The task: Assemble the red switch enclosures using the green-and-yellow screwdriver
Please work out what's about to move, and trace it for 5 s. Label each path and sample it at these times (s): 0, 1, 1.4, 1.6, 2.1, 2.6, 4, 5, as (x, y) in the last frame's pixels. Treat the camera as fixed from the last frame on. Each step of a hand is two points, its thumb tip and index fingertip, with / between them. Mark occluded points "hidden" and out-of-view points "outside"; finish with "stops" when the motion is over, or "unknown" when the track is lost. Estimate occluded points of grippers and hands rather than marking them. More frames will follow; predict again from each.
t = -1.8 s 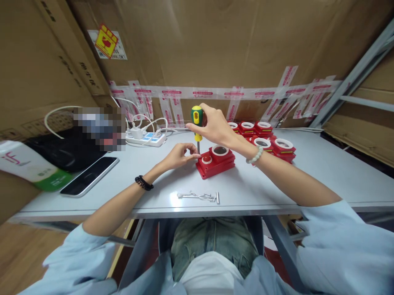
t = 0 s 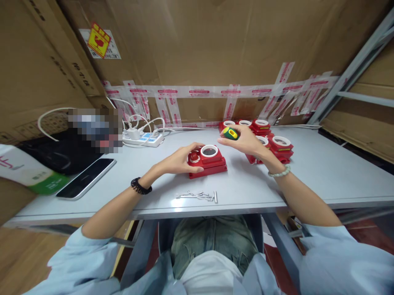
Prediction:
green-and-yellow screwdriver: (231, 134) (245, 122) (243, 123) (240, 124) (228, 135) (235, 135) (226, 146) (225, 147)
red enclosure cover with button: (205, 157) (220, 124) (219, 125) (217, 127) (206, 145) (210, 142) (211, 136) (211, 138)
white plastic ring: (209, 151) (226, 115) (224, 117) (222, 119) (208, 137) (207, 134) (202, 135) (201, 136)
small black square plate: hidden (208, 153) (170, 158) (169, 162) stops
left hand: (201, 169)/(207, 148) (216, 157)/(211, 154) (177, 161)/(172, 156) (169, 164)/(165, 155) (180, 149)/(180, 133) (208, 141)/(213, 125) (203, 147)/(202, 121) (196, 132)/(198, 131)
right hand: (217, 142)/(222, 138) (225, 124)/(232, 121) (223, 126)/(230, 122) (221, 128)/(229, 124) (211, 151)/(212, 130) (215, 150)/(216, 118) (211, 149)/(210, 121) (211, 151)/(209, 123)

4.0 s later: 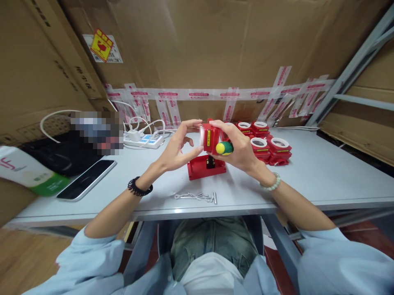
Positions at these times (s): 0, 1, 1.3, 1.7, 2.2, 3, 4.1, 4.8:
green-and-yellow screwdriver: (225, 148) (224, 149) (225, 148) (222, 152) (219, 159) (222, 151) (224, 150) (249, 128)
red enclosure cover with button: (211, 138) (210, 140) (210, 140) (207, 141) (206, 135) (210, 143) (210, 144) (206, 155)
white plastic ring: (202, 138) (201, 138) (201, 139) (197, 139) (185, 141) hidden hidden (146, 159)
small black square plate: (169, 163) (169, 163) (169, 163) (169, 163) (169, 163) (169, 163) (161, 163) (160, 164)
left hand: (203, 149)/(202, 124) (196, 134)/(198, 133) (204, 149)/(205, 129) (198, 135)/(198, 135) (187, 127)/(189, 141) (161, 162)/(160, 153) (164, 166)/(166, 160) (200, 169)/(203, 147)
right hand: (211, 150)/(210, 124) (210, 153)/(209, 126) (211, 153)/(210, 126) (207, 153)/(204, 129) (216, 145)/(201, 141) (210, 153)/(209, 130) (208, 157)/(208, 129) (226, 131)/(235, 113)

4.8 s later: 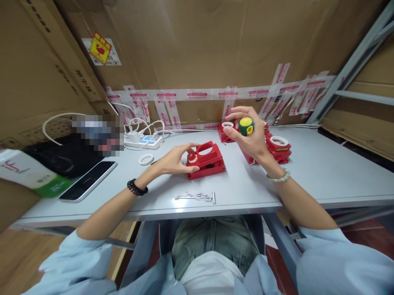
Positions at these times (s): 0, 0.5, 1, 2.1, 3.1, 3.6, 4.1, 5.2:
green-and-yellow screwdriver: (246, 127) (241, 130) (238, 131) (285, 112) (228, 148) (241, 132) (225, 142) (224, 144)
red enclosure cover with button: (203, 155) (201, 153) (173, 135) (167, 134) stops
red enclosure base: (206, 168) (204, 163) (175, 142) (157, 143) stops
red switch enclosure with white ring: (252, 157) (252, 157) (252, 157) (257, 151) (197, 159) (185, 147) stops
small metal hammer with chain: hidden hidden hidden hidden (213, 167) (201, 166) stops
left hand: (199, 168)/(201, 147) (198, 168)/(197, 146) (180, 141)/(166, 133) (248, 140)/(260, 141) (199, 170)/(202, 148) (190, 159)/(189, 134) stops
right hand: (222, 130)/(232, 112) (220, 133)/(228, 116) (220, 135)/(226, 118) (270, 101)/(266, 102) (223, 156)/(228, 158) (245, 110)/(239, 129) (210, 146)/(216, 151) (215, 151)/(217, 151)

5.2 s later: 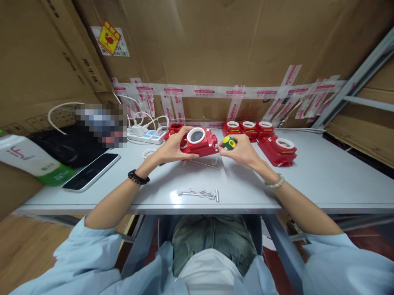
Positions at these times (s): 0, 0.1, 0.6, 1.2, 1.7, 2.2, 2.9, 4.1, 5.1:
green-and-yellow screwdriver: (230, 143) (232, 141) (231, 142) (224, 163) (248, 171) (263, 192) (233, 134) (221, 135) (222, 134)
red switch enclosure with white ring: (198, 143) (197, 142) (200, 141) (191, 137) (192, 139) (198, 149) (202, 160) (203, 162) (203, 165)
small metal hammer with chain: (206, 164) (206, 164) (206, 164) (202, 163) (230, 170) (234, 195) stops
left hand: (198, 156)/(197, 131) (198, 155)/(196, 129) (200, 155)/(199, 131) (193, 149)/(189, 127) (194, 152)/(191, 130) (200, 160)/(199, 138) (209, 169)/(212, 145) (210, 168)/(212, 147) (226, 156)/(221, 154)
right hand: (220, 149)/(222, 150) (221, 146)/(221, 148) (220, 146)/(222, 150) (217, 168)/(215, 166) (246, 175)/(244, 173) (256, 197)/(254, 198) (226, 110)/(231, 119) (209, 122)/(221, 123) (209, 128)/(216, 120)

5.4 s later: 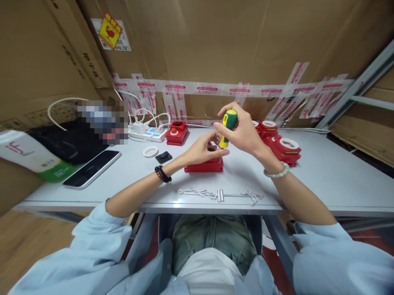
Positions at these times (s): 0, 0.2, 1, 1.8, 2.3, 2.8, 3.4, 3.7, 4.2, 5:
left hand: (228, 153)/(224, 144) (225, 155)/(227, 153) (228, 155)/(219, 153) (228, 156)/(221, 152) (227, 155)/(224, 153) (225, 155)/(224, 154) (219, 160)/(218, 160) stops
right hand: (214, 125)/(221, 118) (213, 125)/(220, 118) (214, 136)/(221, 121) (215, 136)/(218, 126) (213, 134)/(218, 128) (215, 131)/(220, 128) stops

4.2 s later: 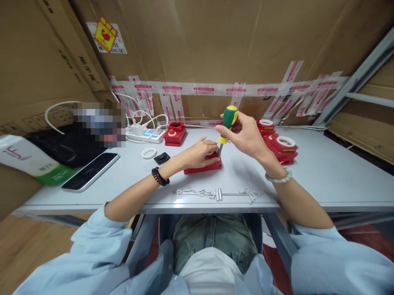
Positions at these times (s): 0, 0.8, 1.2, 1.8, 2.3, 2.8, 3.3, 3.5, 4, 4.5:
green-and-yellow screwdriver: (223, 129) (223, 128) (221, 128) (227, 127) (230, 124) (229, 124) (223, 128) (223, 128) (225, 129) (226, 130)
left hand: (218, 159)/(215, 158) (219, 158)/(216, 158) (219, 157)/(213, 157) (216, 159)/(216, 156) (217, 159)/(214, 159) (212, 161)/(217, 153) (210, 162)/(215, 155) (210, 162)/(215, 155) (218, 154)/(219, 155) (220, 154)/(220, 153)

